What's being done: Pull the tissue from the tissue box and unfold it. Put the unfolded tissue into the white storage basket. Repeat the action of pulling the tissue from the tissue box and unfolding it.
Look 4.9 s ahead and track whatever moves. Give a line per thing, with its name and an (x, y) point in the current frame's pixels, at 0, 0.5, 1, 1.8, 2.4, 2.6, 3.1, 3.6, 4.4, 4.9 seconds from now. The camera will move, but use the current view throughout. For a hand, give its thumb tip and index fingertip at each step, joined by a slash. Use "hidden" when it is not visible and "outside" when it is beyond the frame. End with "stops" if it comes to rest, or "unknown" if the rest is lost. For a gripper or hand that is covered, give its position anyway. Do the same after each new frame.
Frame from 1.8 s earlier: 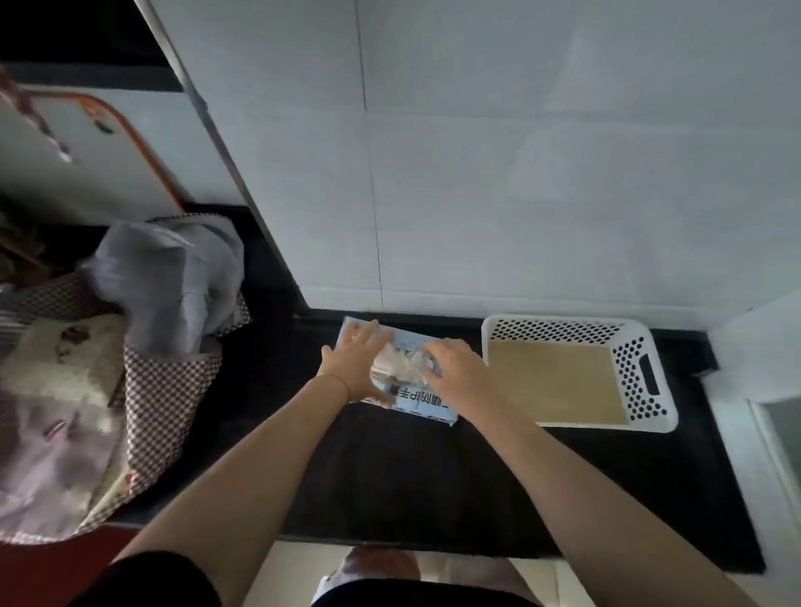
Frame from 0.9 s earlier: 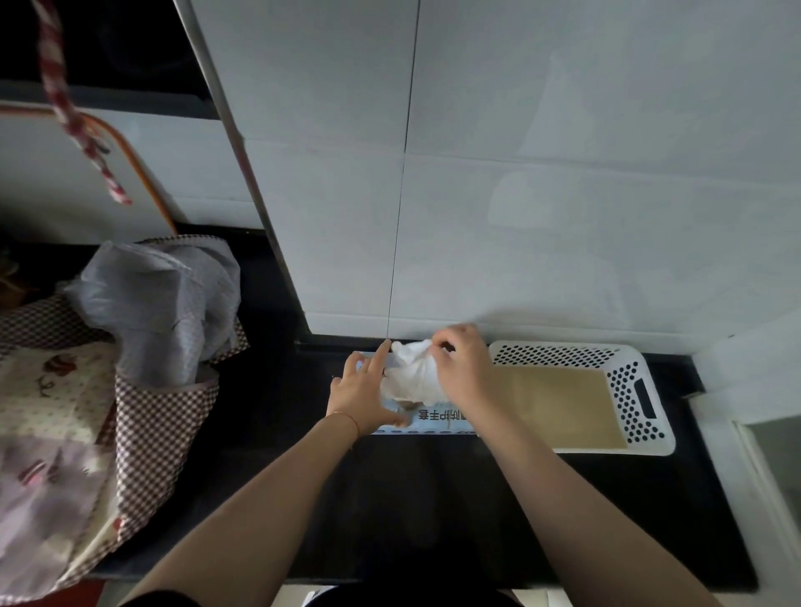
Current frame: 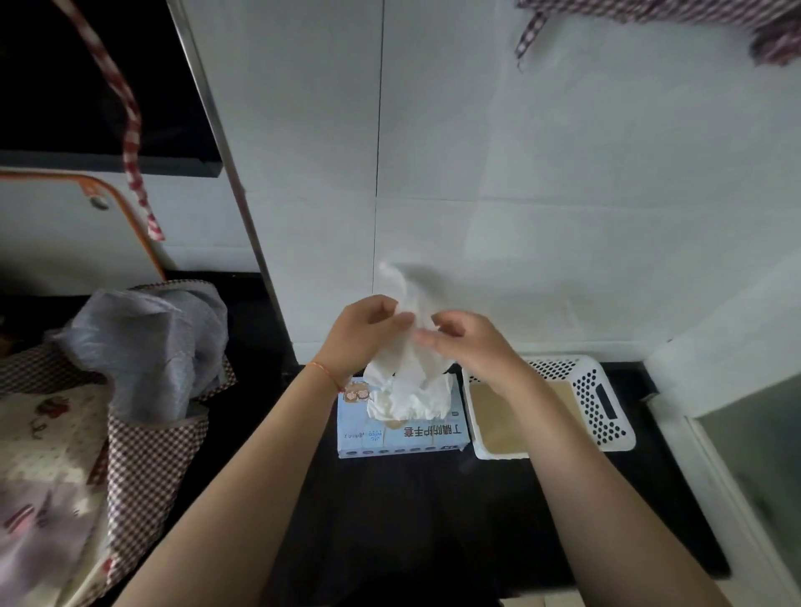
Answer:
white disposable glove: (409, 335) (419, 354) (422, 381) (456, 402) (504, 412) (512, 417) (526, 419) stops
white disposable glove: hidden hidden hidden hidden (457, 385) (457, 385) (457, 385) (457, 385) (457, 385) (431, 394)
left hand: (409, 314)/(402, 325) (394, 367)/(387, 341) (420, 353)/(416, 348) (434, 372)/(438, 372) (495, 369)/(498, 364) (498, 395)/(502, 374) (515, 422)/(509, 406) (517, 424)/(519, 409) (445, 385)/(431, 362) (409, 369)/(409, 375)
right hand: (413, 330)/(427, 331) (425, 329)/(430, 323) (434, 314)/(433, 317) (502, 348)/(505, 339) (557, 397)/(544, 390) (558, 411)/(542, 394) (572, 413)/(551, 391) (575, 413)/(562, 403) (483, 376)/(472, 369) (437, 377)/(439, 381)

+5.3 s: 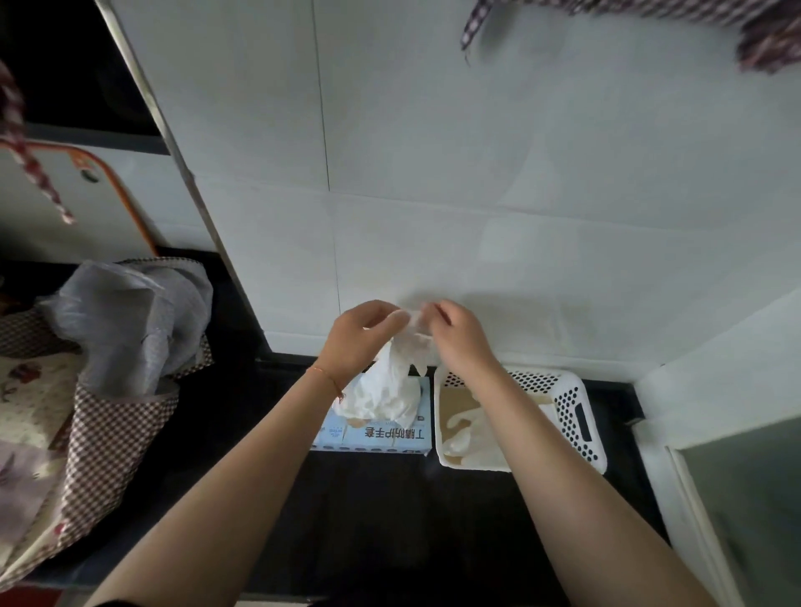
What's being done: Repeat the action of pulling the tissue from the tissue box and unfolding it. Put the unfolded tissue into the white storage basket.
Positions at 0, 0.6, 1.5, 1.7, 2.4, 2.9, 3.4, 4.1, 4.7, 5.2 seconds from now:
white disposable glove: (396, 357) (410, 390) (454, 382) (472, 415) (515, 423) (526, 425) (526, 423) (497, 425) stops
white disposable glove: hidden hidden hidden hidden (382, 401) (382, 401) (382, 401) (398, 398) (385, 387) (401, 341)
left hand: (405, 315)/(406, 320) (445, 310)/(426, 327) (425, 347)/(416, 359) (443, 380)/(437, 387) (460, 398)/(476, 388) (462, 414)/(472, 399) (475, 426)/(471, 413) (394, 394)/(386, 385) (399, 379)/(383, 375) (399, 306)/(401, 332)
right hand: (426, 303)/(423, 326) (426, 328)/(430, 322) (501, 343)/(507, 330) (512, 393)/(511, 389) (554, 429)/(533, 409) (557, 430)/(543, 420) (553, 425)/(549, 420) (400, 410)/(411, 397) (402, 350)/(402, 361) (408, 313)/(423, 302)

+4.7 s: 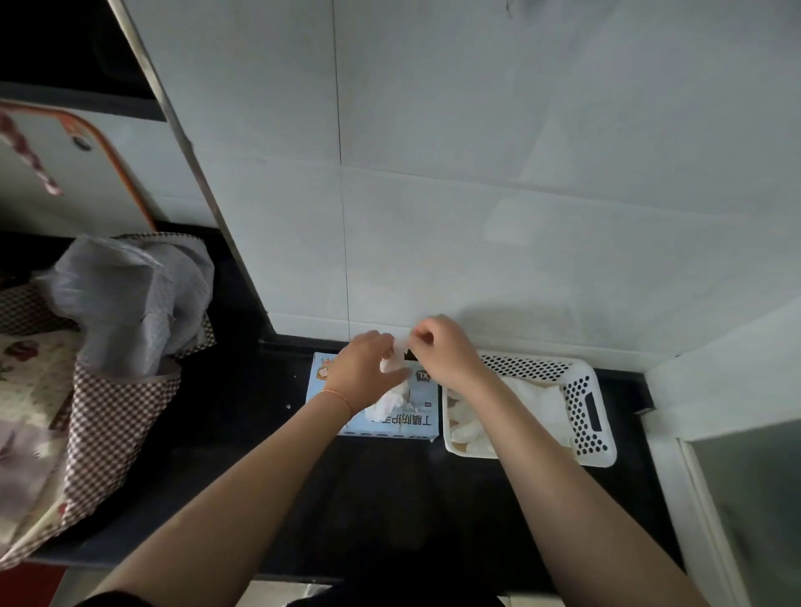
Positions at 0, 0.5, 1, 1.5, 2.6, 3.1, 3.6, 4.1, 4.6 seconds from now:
white disposable glove: (393, 373) (412, 328) (423, 350) (446, 352) (512, 415) (518, 412) (504, 414) stops
left hand: (408, 366)/(391, 361) (412, 292)/(414, 319) (422, 320)/(425, 334) (424, 341)/(398, 350) (480, 374)/(488, 372) (486, 421)/(487, 395) (482, 390)/(477, 394) (381, 420)/(371, 353) (376, 421)/(361, 342)
right hand: (412, 336)/(412, 347) (421, 300)/(437, 287) (425, 313)/(445, 315) (493, 311)/(485, 322) (565, 416)/(544, 392) (567, 416)/(555, 407) (544, 398)/(534, 391) (396, 384)/(400, 373) (410, 345)/(407, 351)

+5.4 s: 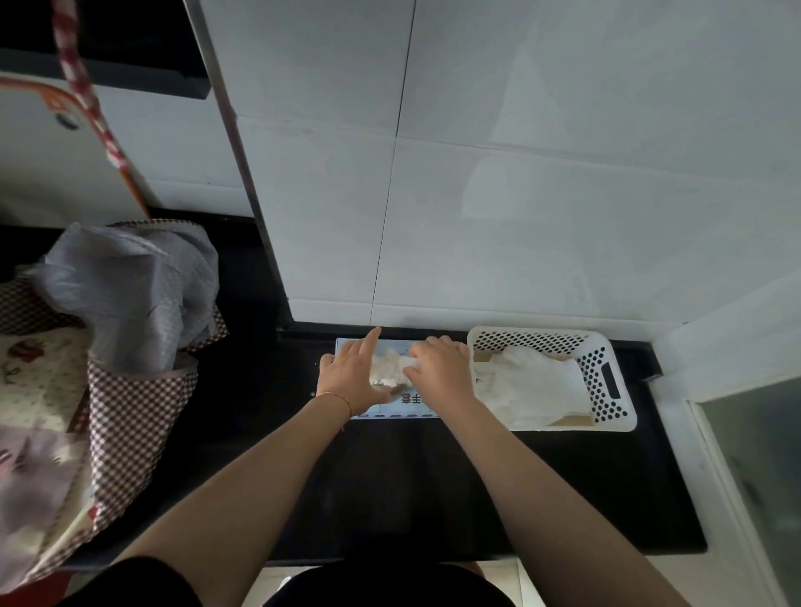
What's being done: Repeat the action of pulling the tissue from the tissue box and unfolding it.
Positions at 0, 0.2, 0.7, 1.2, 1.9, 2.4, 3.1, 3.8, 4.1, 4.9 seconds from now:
white disposable glove: (398, 368) (395, 369) (415, 351) (415, 376) (425, 331) (440, 331) (445, 341) (419, 363) (426, 355) (437, 346)
left hand: (404, 387)/(375, 324) (403, 388)/(369, 327) (410, 385)/(369, 323) (403, 390)/(372, 329) (388, 360)/(377, 317) (414, 315)/(417, 326) (425, 317)/(432, 298) (438, 301)/(445, 300) stops
right hand: (411, 361)/(412, 353) (412, 354)/(417, 360) (433, 321)/(432, 328) (427, 357)/(428, 369) (459, 299)/(458, 294) (477, 296)/(473, 277) (469, 292)/(461, 283) (454, 302)/(455, 313) (454, 313)/(449, 302) (468, 305)/(464, 292)

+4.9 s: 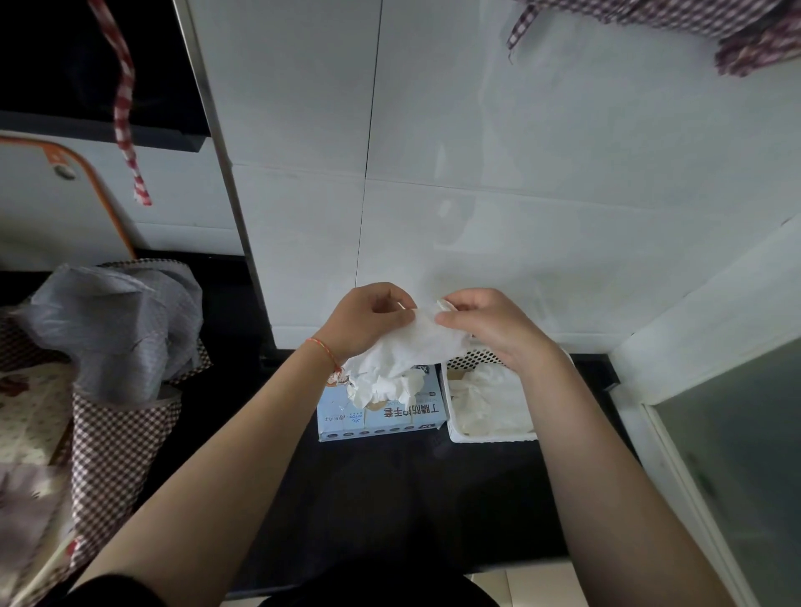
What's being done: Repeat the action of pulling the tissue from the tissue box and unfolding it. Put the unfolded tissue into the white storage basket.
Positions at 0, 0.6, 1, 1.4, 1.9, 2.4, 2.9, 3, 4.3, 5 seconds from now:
white disposable glove: (407, 347) (456, 350) (488, 389) (508, 391) (521, 394) (509, 396) stops
white disposable glove: hidden hidden hidden hidden (393, 387) (393, 387) (399, 385) (399, 377) (395, 333) (433, 352)
left hand: (409, 315)/(412, 312) (419, 313)/(408, 328) (460, 350)/(464, 358) (479, 357)/(481, 358) (480, 390)/(481, 381) (472, 371)/(466, 371) (400, 356)/(393, 364) (396, 347)/(392, 355) (390, 327)/(390, 330) (403, 323)/(421, 323)
right hand: (435, 318)/(431, 307) (487, 311)/(486, 306) (520, 378)/(505, 372) (544, 385)/(526, 373) (543, 394)/(531, 378) (511, 371)/(500, 366) (409, 367)/(410, 372) (408, 348)/(407, 350) (411, 330)/(415, 324) (446, 308)/(450, 317)

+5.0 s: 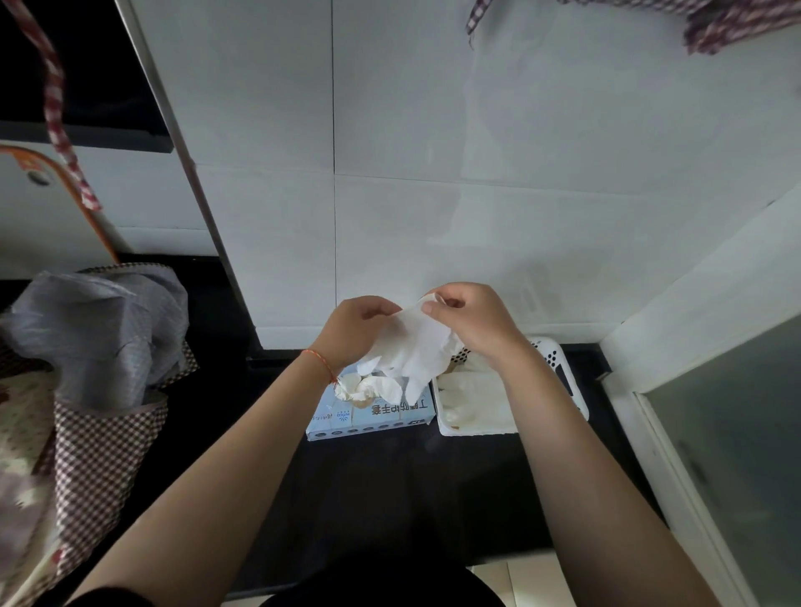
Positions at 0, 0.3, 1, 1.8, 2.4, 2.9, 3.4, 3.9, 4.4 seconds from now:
white disposable glove: (411, 349) (425, 342) (467, 387) (519, 385) (502, 386) stops
white disposable glove: hidden hidden hidden (357, 393) (357, 393) (373, 391) (384, 345) (391, 337) (371, 327)
left hand: (384, 321)/(402, 319) (413, 333)/(411, 344) (446, 357)/(444, 363) (461, 388)/(470, 381) (447, 376)/(442, 372) (376, 405)/(363, 355) (367, 401)/(351, 347) (376, 341)/(370, 346) (383, 300)/(380, 308)
right hand: (425, 305)/(428, 314) (436, 288)/(441, 308) (502, 380)/(497, 373) (541, 391)/(525, 378) (490, 367)/(479, 363) (391, 382)/(391, 383) (408, 300)/(405, 305) (412, 299)/(411, 304) (367, 350)/(407, 297)

